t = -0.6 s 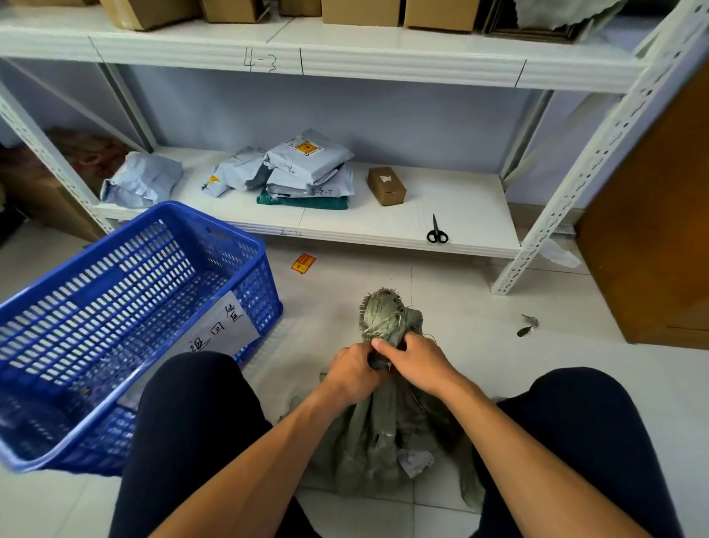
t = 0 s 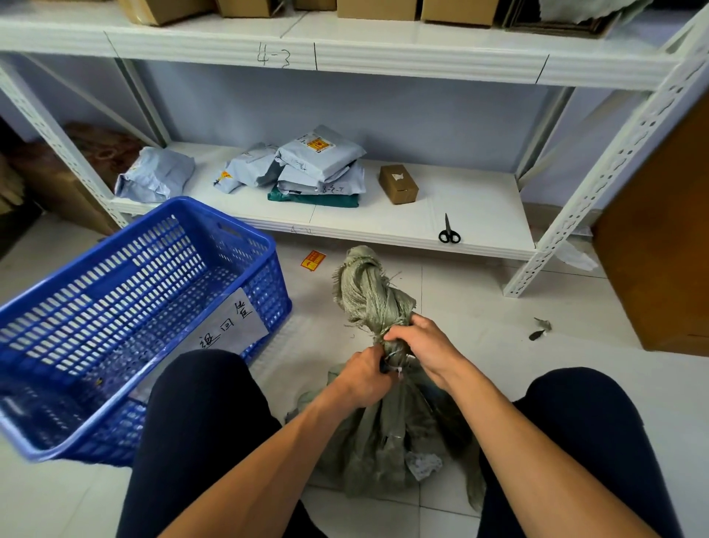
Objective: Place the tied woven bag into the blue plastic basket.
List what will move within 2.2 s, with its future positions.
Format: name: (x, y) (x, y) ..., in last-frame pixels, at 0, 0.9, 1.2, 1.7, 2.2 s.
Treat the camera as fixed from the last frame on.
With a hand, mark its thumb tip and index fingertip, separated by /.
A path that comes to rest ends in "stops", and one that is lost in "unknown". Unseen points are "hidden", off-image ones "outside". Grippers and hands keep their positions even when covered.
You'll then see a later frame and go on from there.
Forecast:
tied green woven bag: (384, 399) (300, 322) (218, 267) (17, 180) outside
left hand: (397, 372)/(390, 360) (305, 237)/(292, 242) (198, 122)/(179, 132) outside outside
right hand: (384, 337)/(386, 331) (305, 250)/(310, 234) (204, 134)/(213, 125) outside outside

